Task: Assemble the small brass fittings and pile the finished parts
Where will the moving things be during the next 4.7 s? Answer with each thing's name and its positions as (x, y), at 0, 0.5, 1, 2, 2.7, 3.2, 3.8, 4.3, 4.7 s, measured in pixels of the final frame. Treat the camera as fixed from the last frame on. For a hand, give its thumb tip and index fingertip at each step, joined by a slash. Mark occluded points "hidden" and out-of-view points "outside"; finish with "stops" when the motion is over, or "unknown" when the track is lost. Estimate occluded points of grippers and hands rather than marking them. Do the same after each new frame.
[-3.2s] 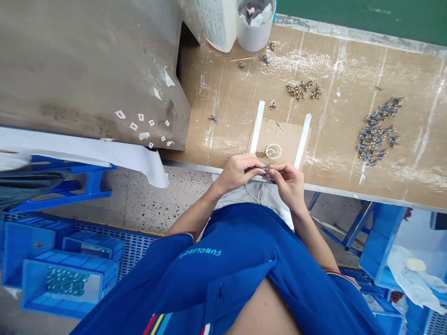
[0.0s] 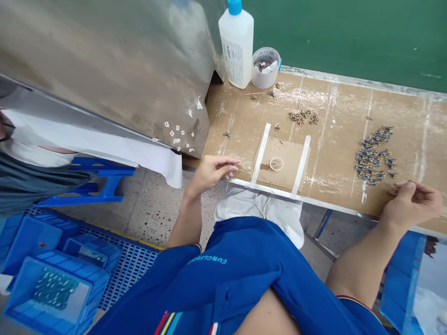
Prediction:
thin glue applicator stick: hidden hidden (278, 163) (272, 170) (269, 170) (279, 163) hidden hidden hidden
small blue stem piece: (236, 167) (264, 172) (263, 174) (264, 175) (264, 175) (263, 174) (261, 174) (262, 172) (268, 178)
small brass fitting: (277, 128) (277, 128) (277, 128) (277, 128) (277, 128) (277, 128) (273, 128) (305, 139) (282, 178)
left hand: (237, 167)/(241, 164) (266, 172)/(264, 173) (267, 172)/(261, 174) (268, 173)/(263, 177) (269, 173)/(263, 177) (267, 173)/(261, 176) (266, 174)/(259, 176) (263, 173)/(262, 175) (267, 179)/(266, 182)
right hand: (403, 180)/(410, 186) (284, 168)/(284, 163) (279, 157)/(276, 163) (277, 168)/(273, 170) (273, 169)/(268, 173) (283, 165)/(278, 167) (272, 130)/(273, 129) (301, 143)/(305, 141) (281, 177)/(281, 177)

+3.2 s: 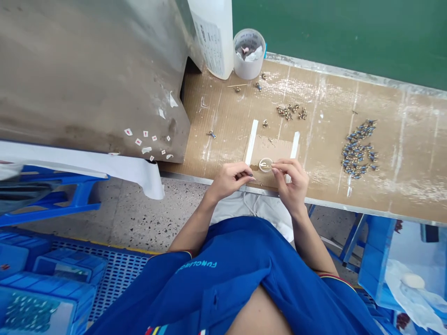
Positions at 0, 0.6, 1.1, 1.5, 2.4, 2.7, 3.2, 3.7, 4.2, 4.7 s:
small brass fitting: (265, 124) (261, 126) (295, 138) (273, 181) (263, 182) (261, 183) (260, 185) (262, 182) stops
left hand: (258, 177)/(252, 179) (256, 179)/(249, 180) (253, 176)/(252, 179) (258, 182)/(257, 185) (261, 181)/(256, 184) (258, 180)/(255, 186) (258, 182)/(253, 188) (261, 182)/(258, 184) (257, 183)/(254, 189) (260, 181)/(257, 185)
right hand: (274, 168)/(269, 170) (260, 128)/(261, 127) (291, 142)/(295, 140) (272, 181)/(272, 180) (262, 182)/(263, 183) (260, 183)/(262, 186) (259, 183)/(261, 190) (264, 182)/(263, 183) (258, 184)/(263, 190) (259, 181)/(260, 185)

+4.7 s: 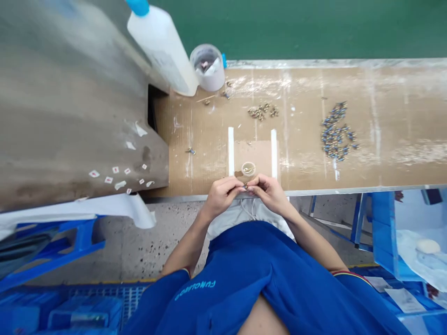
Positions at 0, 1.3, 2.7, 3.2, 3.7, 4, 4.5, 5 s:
small blue stem piece: hidden hidden hidden hidden hidden (179, 219) (242, 189) (241, 186)
left hand: (246, 187)/(245, 192) (228, 125)/(230, 125) unknown
right hand: (244, 188)/(247, 191) (368, 164)/(366, 161) (363, 165)/(364, 162) (363, 164)/(363, 163) (363, 165)/(366, 164) (371, 160)/(373, 163) (256, 172)/(255, 167) (252, 164)/(250, 170)

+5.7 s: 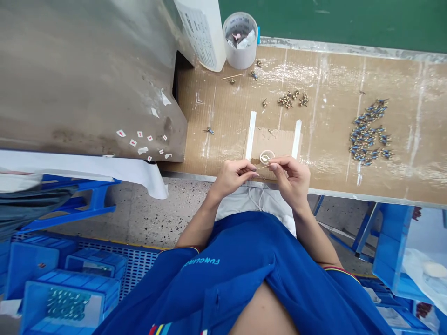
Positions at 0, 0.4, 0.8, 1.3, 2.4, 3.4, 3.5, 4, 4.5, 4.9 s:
thin glue applicator stick: (264, 167) (260, 167) (261, 168) (271, 156) hidden hidden hidden hidden hidden hidden
small brass fitting: hidden hidden hidden hidden (291, 100) (280, 170) (275, 172) (267, 176) (264, 179) (263, 179)
left hand: (261, 173)/(255, 175) (261, 173)/(255, 175) (260, 173)/(255, 176) (258, 174)/(254, 174) (256, 175)/(251, 175) (262, 178)/(261, 181) (263, 178)/(261, 181) (264, 178)/(261, 181) (263, 180)/(259, 183) (258, 179)/(257, 184)
right hand: (271, 163)/(266, 166) (266, 166)/(262, 169) (264, 167)/(260, 170) (276, 156)/(272, 158) (292, 105)/(289, 106) (280, 170)/(280, 169) (275, 174)/(275, 173) (264, 179)/(267, 177) (265, 181)/(266, 183) (262, 181)/(265, 186)

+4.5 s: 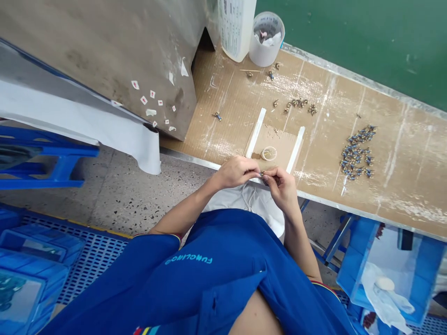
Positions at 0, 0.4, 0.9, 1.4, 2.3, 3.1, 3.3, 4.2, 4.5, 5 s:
small brass fitting: (263, 174) (261, 174) (263, 171) (261, 172) (370, 178) hidden hidden hidden hidden hidden
right hand: (264, 175)/(263, 178) (260, 175)/(262, 180) (266, 170)/(265, 174) (262, 171)/(263, 178) (370, 180)/(364, 181) (375, 183)/(372, 182) (371, 185)/(371, 184) (369, 186)/(370, 185) (378, 187)/(377, 187) (291, 155)/(288, 154)

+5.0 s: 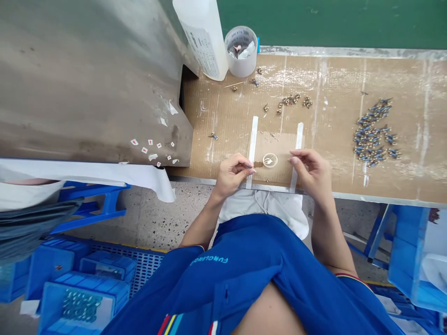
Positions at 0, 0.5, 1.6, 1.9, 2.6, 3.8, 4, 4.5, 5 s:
thin glue applicator stick: hidden (270, 160) (263, 168) (262, 168) (272, 161) hidden hidden hidden hidden
small blue stem piece: (254, 170) (257, 171) (258, 172) (258, 173) (256, 171) (260, 177) (262, 176) (261, 178) (259, 179)
small brass fitting: hidden hidden hidden hidden hidden (277, 173) (265, 176) (263, 178) (261, 179)
left hand: (260, 172)/(252, 168) (258, 170)/(260, 170) (261, 172)/(259, 173) (261, 172)/(259, 173) (260, 172)/(257, 173) (260, 178)/(261, 179) (260, 177)/(261, 179) (261, 178)/(260, 181) (257, 178)/(257, 184)
right hand: (292, 159)/(290, 156) (272, 156)/(268, 159) (269, 164)/(265, 169) (267, 166)/(263, 170) (278, 161)/(275, 160) (278, 174)/(281, 172) (263, 177)/(267, 176) (262, 179)/(264, 179) (258, 181)/(265, 185)

